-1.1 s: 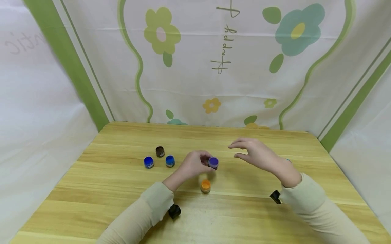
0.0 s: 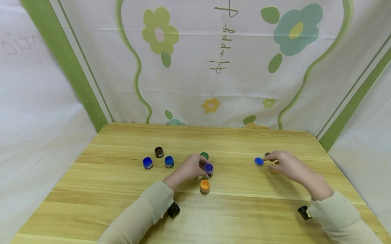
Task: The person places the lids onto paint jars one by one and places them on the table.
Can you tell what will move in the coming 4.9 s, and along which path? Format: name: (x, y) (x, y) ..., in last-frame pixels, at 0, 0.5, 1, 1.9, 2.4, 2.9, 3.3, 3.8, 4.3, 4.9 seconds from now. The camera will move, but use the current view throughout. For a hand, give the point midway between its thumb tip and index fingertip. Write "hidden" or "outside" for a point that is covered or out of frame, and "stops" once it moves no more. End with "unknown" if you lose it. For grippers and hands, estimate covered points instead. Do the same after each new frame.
orange paint jar: (205, 186) (205, 186) (205, 186) (205, 186) (205, 186) (205, 186) (202, 184) (195, 176) (195, 170) (200, 168)
orange lid: (274, 169) (274, 167) (274, 168) (272, 167) (267, 167) (262, 166) (258, 166) (247, 164) (232, 159) (216, 161)
left hand: (210, 173) (210, 174) (207, 172) (200, 180) (204, 187) (206, 191) (203, 188) (197, 180) (196, 174) (200, 171)
right hand: (267, 165) (272, 170) (273, 170) (270, 170) (263, 171) (258, 170) (254, 170) (243, 167) (229, 163) (212, 166)

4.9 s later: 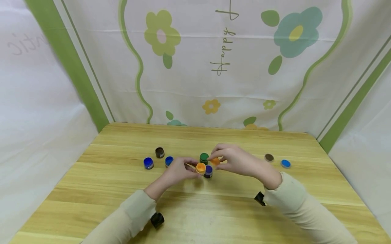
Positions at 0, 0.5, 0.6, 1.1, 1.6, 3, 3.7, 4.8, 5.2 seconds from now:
orange lid: (216, 161) (207, 166) (207, 166) (207, 166) (210, 164) (211, 167) stops
left hand: (200, 171) (203, 171) (203, 171) (205, 171) (207, 171) (209, 174) stops
right hand: (212, 167) (204, 171) (204, 172) (204, 171) (205, 169) (208, 172) (207, 170) stops

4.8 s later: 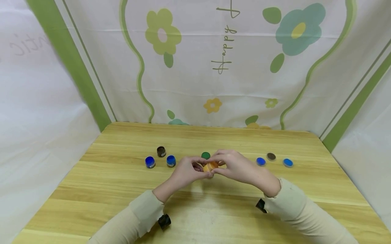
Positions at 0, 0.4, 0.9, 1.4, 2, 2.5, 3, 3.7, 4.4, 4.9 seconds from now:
orange paint jar: (207, 168) (207, 168) (208, 169) (208, 169) (208, 170) (209, 166) (207, 167) (206, 169) (203, 174) (197, 172)
orange lid: (213, 165) (213, 166) (213, 166) (213, 166) (213, 167) (213, 164) (212, 165) (209, 167) (203, 171) (197, 170)
left hand: (212, 170) (212, 171) (212, 171) (212, 171) (212, 172) (209, 172) (211, 170) (212, 172) (207, 177) (200, 175)
right hand: (208, 169) (208, 169) (209, 170) (208, 169) (209, 171) (208, 167) (207, 169) (206, 170) (216, 171) (236, 164)

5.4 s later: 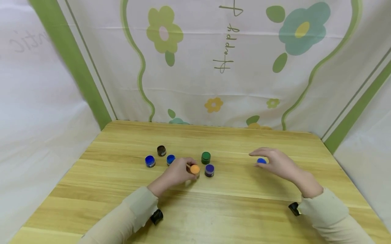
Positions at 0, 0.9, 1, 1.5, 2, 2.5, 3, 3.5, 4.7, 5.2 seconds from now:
dark blue paint jar: (150, 161) (150, 161) (150, 161) (150, 161) (150, 161) (150, 161) (150, 161) (150, 161) (151, 157) (158, 152)
dark blue lid: (261, 161) (261, 161) (262, 161) (261, 161) (261, 161) (259, 160) (258, 161) (256, 162) (251, 163) (241, 156)
left hand: (198, 174) (196, 179) (196, 179) (196, 174) (188, 164) (168, 155) (151, 151) (152, 161) (153, 161) (160, 154)
right hand: (254, 161) (259, 163) (259, 164) (258, 164) (259, 165) (256, 163) (255, 164) (254, 166) (249, 165) (239, 159)

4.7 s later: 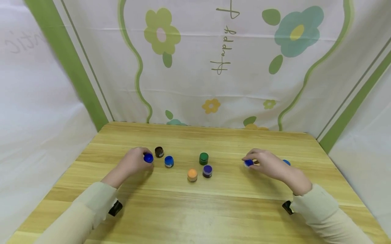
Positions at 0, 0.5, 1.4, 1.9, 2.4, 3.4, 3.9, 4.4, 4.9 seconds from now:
dark blue paint jar: (148, 159) (156, 153) (187, 158) (197, 161) (201, 163) (203, 164) stops
dark blue lid: (249, 163) (239, 156) (222, 153) (209, 156) (205, 160) (207, 162) (208, 163) stops
left hand: (151, 162) (158, 155) (188, 161) (198, 164) (203, 165) (206, 165) (207, 166) stops
right hand: (247, 165) (237, 160) (220, 158) (206, 162) (202, 164) (202, 166) (203, 166) (205, 169) (205, 169)

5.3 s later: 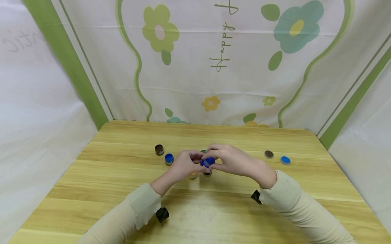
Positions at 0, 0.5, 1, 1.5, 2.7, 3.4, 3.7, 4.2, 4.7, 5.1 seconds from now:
right hand: (205, 166) (207, 166) (207, 165) (207, 164) (208, 163) (208, 161) stops

